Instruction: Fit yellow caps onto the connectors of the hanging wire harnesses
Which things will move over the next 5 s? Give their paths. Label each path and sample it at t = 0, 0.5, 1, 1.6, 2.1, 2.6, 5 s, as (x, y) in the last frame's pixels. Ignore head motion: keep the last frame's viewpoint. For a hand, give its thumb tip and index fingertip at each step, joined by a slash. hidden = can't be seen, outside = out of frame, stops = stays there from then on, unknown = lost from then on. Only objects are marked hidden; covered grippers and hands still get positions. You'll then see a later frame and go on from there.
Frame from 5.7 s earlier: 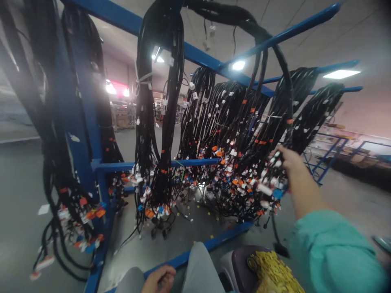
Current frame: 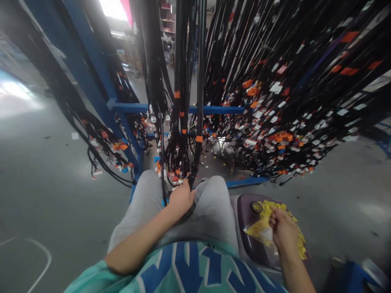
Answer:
black wire harness with orange tape band: (199, 139) (204, 138) (195, 139) (193, 139) (190, 139) (193, 140) (206, 141)
left hand: (194, 190)/(187, 184) (205, 200)/(199, 188) (195, 173)/(190, 168) (191, 169)/(192, 162) (190, 167)/(192, 167) (192, 172)/(195, 172) (173, 143)/(170, 138)

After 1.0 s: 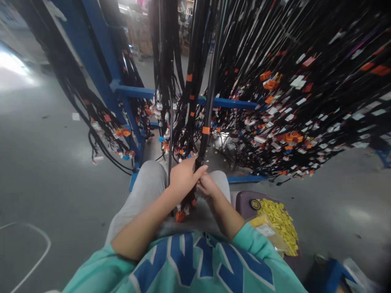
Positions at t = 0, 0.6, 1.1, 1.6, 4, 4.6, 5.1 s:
black wire harness with orange tape band: (206, 130) (203, 130) (200, 129) (203, 131) (215, 134) (227, 106) (308, 47)
left hand: (203, 166)/(197, 160) (199, 162)/(200, 155) (199, 159)/(200, 160) (202, 165)/(204, 165) (180, 133)/(177, 127) (204, 190)/(202, 186) (219, 159)/(219, 169)

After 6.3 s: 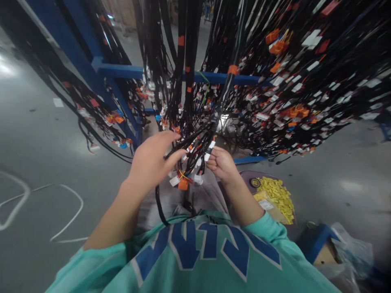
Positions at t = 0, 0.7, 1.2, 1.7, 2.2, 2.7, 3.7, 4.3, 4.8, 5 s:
black wire harness with orange tape band: (233, 71) (240, 77) (222, 86) (221, 96) (223, 97) (225, 99) hidden (200, 93) stops
left hand: (184, 152)/(182, 139) (197, 167)/(191, 169) (185, 164)/(177, 169) (178, 176)/(181, 174) (174, 177)/(174, 183) (165, 165)/(178, 159) unknown
right hand: (205, 150)/(214, 152) (204, 162)/(213, 165) (202, 159)/(209, 163) (204, 162)/(210, 164) (207, 163)/(212, 164) (208, 158)/(213, 161) (216, 166)/(210, 163) (213, 169)/(211, 171) (217, 167)/(215, 173) (217, 168)/(216, 174)

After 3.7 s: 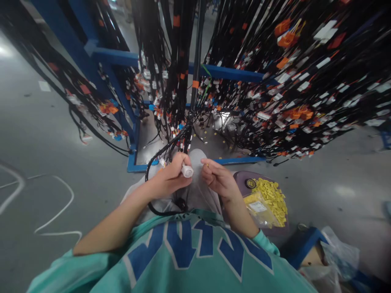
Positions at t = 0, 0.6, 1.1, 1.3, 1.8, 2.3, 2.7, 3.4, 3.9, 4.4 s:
small yellow cap: (206, 165) (207, 168) (207, 170) (206, 172) (204, 176) hidden hidden hidden hidden hidden
right hand: (209, 166)/(203, 162) (206, 169)/(203, 171) (209, 167)/(207, 174) (209, 168)/(208, 174) (208, 175)/(204, 173) (207, 169)/(205, 175) (201, 173)/(200, 176) (199, 177)/(202, 175) (200, 181)/(204, 179) (202, 182)/(203, 179)

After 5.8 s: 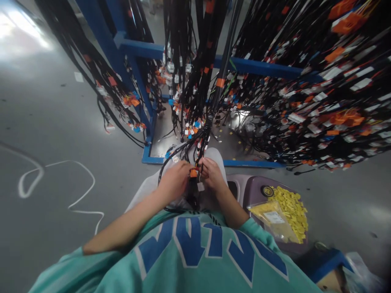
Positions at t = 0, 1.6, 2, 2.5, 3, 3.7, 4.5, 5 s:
black wire harness with orange tape band: (220, 83) (233, 86) (236, 87) (226, 87) (227, 86) (209, 85) (227, 86) (224, 85)
right hand: (202, 159)/(199, 165) (226, 166)/(220, 174) (230, 167)/(225, 176) (227, 162)/(223, 170) (204, 174)/(205, 183) (195, 157)/(191, 155) (206, 171)/(201, 168) (218, 165)/(214, 154)

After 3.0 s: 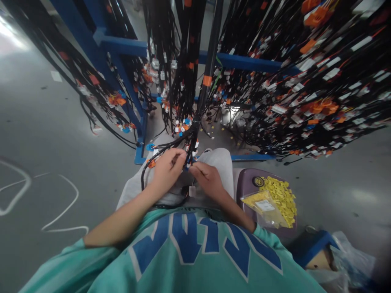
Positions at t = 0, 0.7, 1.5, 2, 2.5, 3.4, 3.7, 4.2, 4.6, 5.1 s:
black wire harness with orange tape band: (207, 81) (191, 81) (207, 81) (202, 79) (201, 79) stops
small yellow cap: hidden hidden hidden hidden hidden (204, 167) (203, 169) (205, 166) (203, 167) (193, 164)
left hand: (184, 156)/(186, 156) (175, 169)/(179, 167) (183, 158)/(179, 164) (191, 170)/(196, 177) (193, 170)/(194, 176) (189, 164)/(193, 171) (187, 166)/(196, 168) (193, 167)/(198, 160) (196, 168)/(199, 160) (199, 170)/(205, 163)
right hand: (191, 168)/(193, 177) (184, 154)/(180, 152) (194, 166)/(190, 163) (206, 159)/(202, 149) (212, 155)/(209, 158) (205, 167)/(204, 164) (203, 170)/(203, 168) (205, 166)/(207, 168) (203, 166)/(203, 169) (202, 167)/(207, 166)

